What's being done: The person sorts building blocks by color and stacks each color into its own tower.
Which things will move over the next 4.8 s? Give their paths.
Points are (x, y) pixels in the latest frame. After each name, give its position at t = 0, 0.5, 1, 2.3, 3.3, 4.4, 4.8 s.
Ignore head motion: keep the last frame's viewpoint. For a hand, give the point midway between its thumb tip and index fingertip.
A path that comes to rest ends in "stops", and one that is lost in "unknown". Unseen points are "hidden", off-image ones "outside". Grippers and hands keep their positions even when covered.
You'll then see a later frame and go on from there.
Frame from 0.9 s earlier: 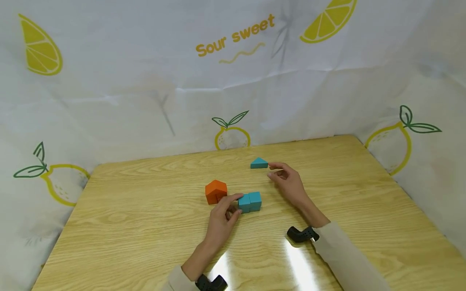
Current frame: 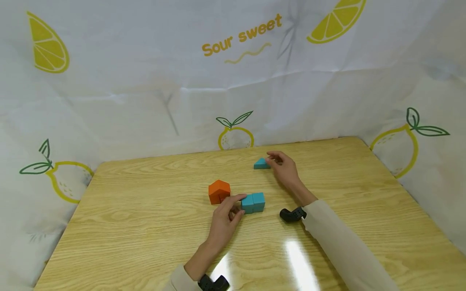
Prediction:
teal triangular block: (262, 164) (262, 164) (261, 166) (260, 173) (263, 176) (255, 194) (253, 196)
right hand: (273, 157) (270, 157) (269, 161) (268, 171) (273, 176) (264, 194) (261, 197)

